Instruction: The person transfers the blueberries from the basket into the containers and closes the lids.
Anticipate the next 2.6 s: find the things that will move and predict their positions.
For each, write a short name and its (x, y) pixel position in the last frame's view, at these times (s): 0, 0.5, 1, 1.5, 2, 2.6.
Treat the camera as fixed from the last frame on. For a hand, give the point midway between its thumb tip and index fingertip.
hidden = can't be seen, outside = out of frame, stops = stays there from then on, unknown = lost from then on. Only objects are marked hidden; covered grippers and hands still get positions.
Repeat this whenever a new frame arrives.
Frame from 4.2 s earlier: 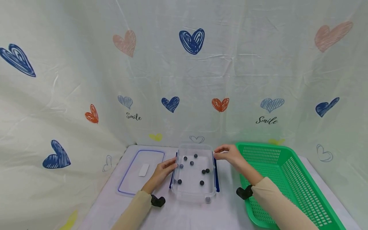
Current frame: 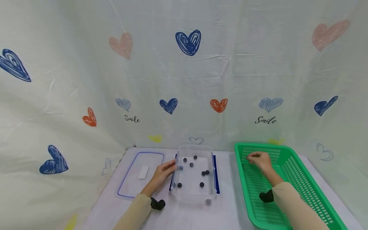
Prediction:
dark blueberry: (248, 158) (250, 153) (244, 149) (232, 149) (219, 151) (206, 157)
right hand: (248, 159) (249, 153) (244, 149) (232, 149) (218, 151) (205, 158)

